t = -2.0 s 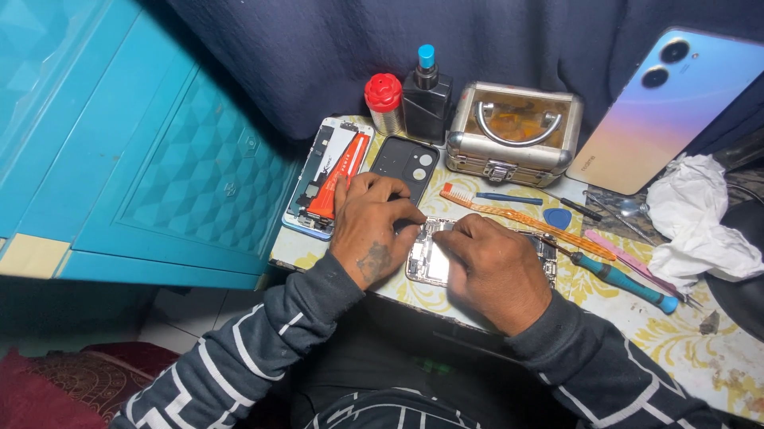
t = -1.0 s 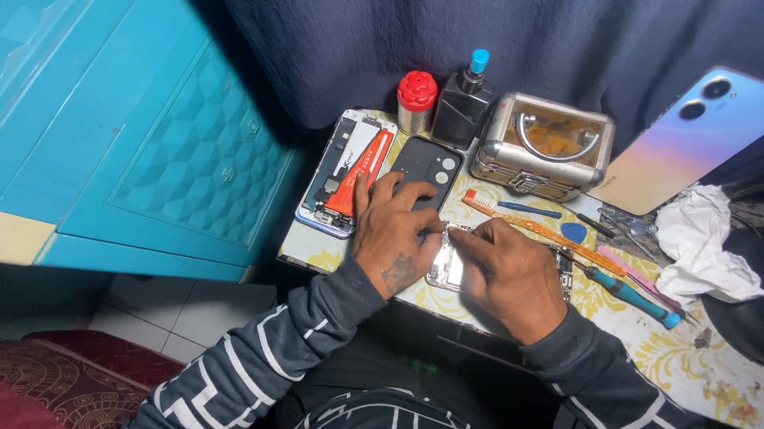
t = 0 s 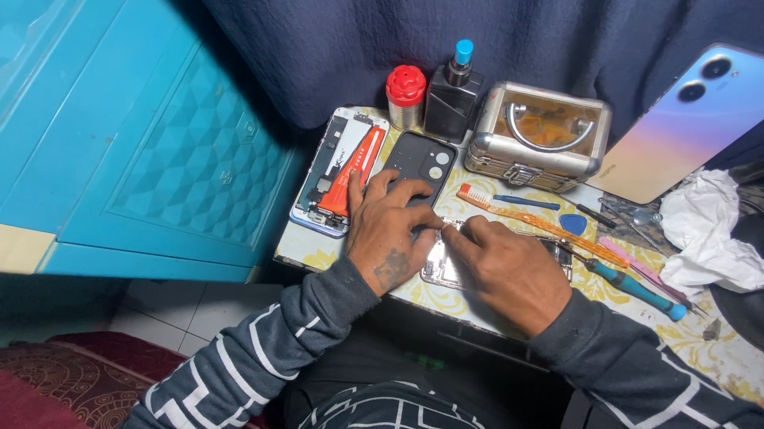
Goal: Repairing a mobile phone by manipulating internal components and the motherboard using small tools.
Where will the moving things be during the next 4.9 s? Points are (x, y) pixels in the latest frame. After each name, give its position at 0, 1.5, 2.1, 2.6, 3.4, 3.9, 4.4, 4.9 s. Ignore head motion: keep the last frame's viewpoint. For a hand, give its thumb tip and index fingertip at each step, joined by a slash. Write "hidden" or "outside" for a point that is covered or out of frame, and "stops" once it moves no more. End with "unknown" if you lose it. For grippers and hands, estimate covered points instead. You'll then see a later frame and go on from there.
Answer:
left hand: (430, 229)/(435, 229) (435, 227)/(436, 228) (440, 225)/(437, 200) (441, 218)/(442, 176) (444, 227)/(437, 220) (449, 229)/(442, 227) (445, 240)/(441, 226) (448, 244)/(441, 238)
right hand: (463, 251)/(446, 231) (484, 240)/(456, 231) stops

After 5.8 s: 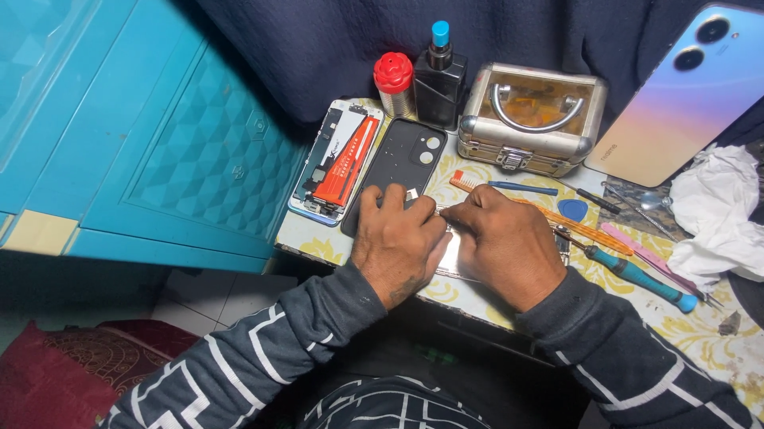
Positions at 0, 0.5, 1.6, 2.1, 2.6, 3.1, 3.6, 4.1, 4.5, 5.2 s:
small silver metal phone component: (437, 212) (437, 212) (437, 213) (438, 214) (438, 213) (435, 212) (432, 211) (431, 212) (427, 213) (415, 219)
left hand: (447, 232)/(434, 235) (444, 231)/(430, 227) (430, 224)/(430, 215) (426, 220)/(429, 213) (428, 213)/(430, 212) (425, 212)/(429, 212) (422, 216)/(427, 210) (415, 217)/(425, 208) (411, 220)/(412, 201) (417, 225)/(413, 215)
right hand: (471, 228)/(449, 216) (471, 227)/(449, 216) (470, 228)/(449, 217) (473, 228)/(449, 217) (474, 228)/(448, 219) (468, 227)/(443, 218) (470, 228)/(444, 217) (466, 219)/(445, 214) (456, 215)/(442, 207) (429, 225)/(422, 220)

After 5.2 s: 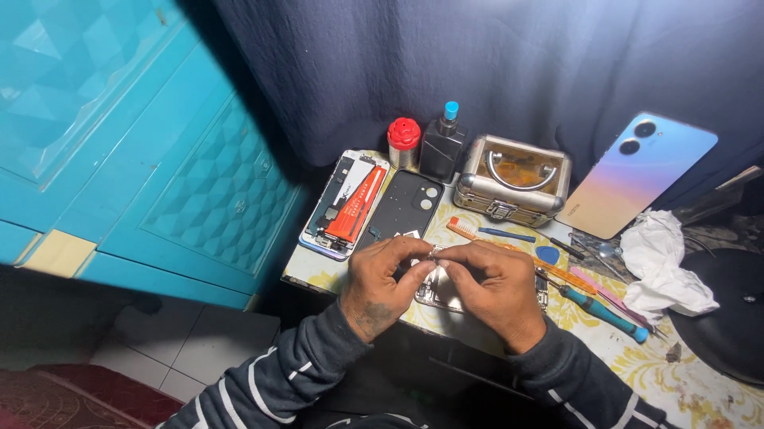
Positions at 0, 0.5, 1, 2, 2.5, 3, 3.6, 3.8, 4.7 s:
left hand: (434, 260)/(431, 251) (418, 253)/(428, 244) (422, 264)/(429, 248) (427, 254)/(429, 246) (429, 261)/(435, 251) (437, 257)/(440, 256) stops
right hand: (443, 260)/(436, 256) (442, 265)/(434, 260) (451, 258)/(441, 249) (469, 261)/(457, 260) (458, 263)/(451, 263) (460, 264)/(450, 265) (462, 266)/(450, 265) (460, 267)/(450, 267) (458, 267)/(445, 260)

